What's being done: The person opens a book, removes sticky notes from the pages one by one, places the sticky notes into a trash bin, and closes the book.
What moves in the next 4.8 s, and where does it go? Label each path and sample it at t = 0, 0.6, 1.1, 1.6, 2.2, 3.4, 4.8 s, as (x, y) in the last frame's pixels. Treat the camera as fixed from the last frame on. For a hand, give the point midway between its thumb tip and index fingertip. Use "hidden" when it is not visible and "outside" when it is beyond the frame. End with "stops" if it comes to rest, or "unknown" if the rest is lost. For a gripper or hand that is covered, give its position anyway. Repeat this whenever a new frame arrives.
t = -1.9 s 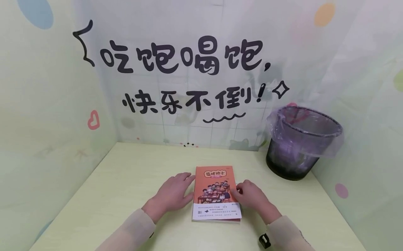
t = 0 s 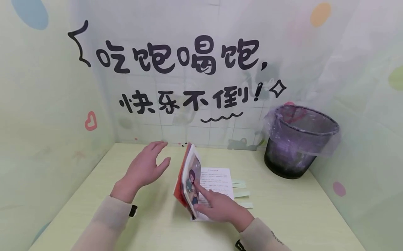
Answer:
left hand: (163, 151) (169, 157) (180, 176) (180, 185) (183, 190) stops
right hand: (189, 192) (182, 197) (180, 200) (179, 201) (184, 199) (220, 184) (222, 179)

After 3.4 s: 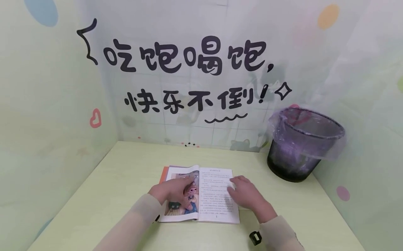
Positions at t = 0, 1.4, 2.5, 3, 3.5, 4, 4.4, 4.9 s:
left hand: (190, 192) (188, 192) (172, 190) (155, 172) (169, 168) (188, 186) stops
right hand: (223, 184) (225, 180) (191, 184) (184, 192) (182, 195) stops

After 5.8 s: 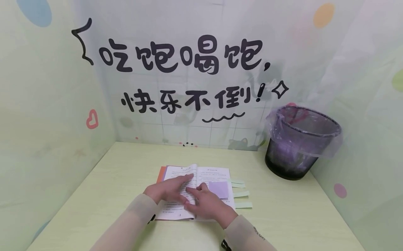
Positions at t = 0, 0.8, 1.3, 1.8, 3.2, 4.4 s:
purple square sticky note: (218, 190) (218, 190) (217, 190) (217, 190) (218, 184) (285, 117)
right hand: (180, 197) (188, 192) (218, 187) (217, 192) (222, 188) (288, 122)

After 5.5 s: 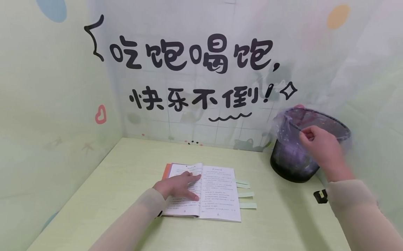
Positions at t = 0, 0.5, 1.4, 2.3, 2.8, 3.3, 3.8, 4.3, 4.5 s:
pale green sticky strip: (242, 182) (242, 182) (242, 182) (241, 178) (247, 171) (262, 153) (302, 127) hidden hidden
right hand: (295, 134) (266, 151) (235, 177) (235, 179) (242, 172) (257, 151) (300, 123) (310, 124) (307, 127)

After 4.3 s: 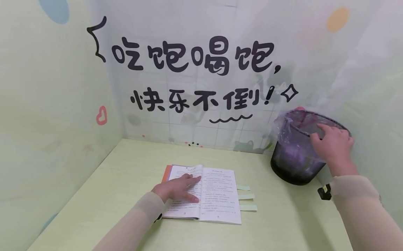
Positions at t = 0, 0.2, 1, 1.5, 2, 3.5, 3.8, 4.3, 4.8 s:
right hand: (311, 126) (308, 129) (242, 176) (234, 193) (234, 186) (191, 192) stops

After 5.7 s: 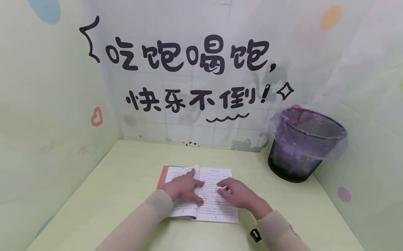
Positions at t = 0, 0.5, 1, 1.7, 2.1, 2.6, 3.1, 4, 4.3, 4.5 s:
left hand: (199, 193) (199, 193) (199, 193) (199, 193) (199, 193) (197, 185) (187, 181) (158, 174) (171, 171) (188, 180)
right hand: (212, 189) (237, 188) (231, 195) (230, 194) (228, 190) (216, 192) (206, 187) (182, 196) stops

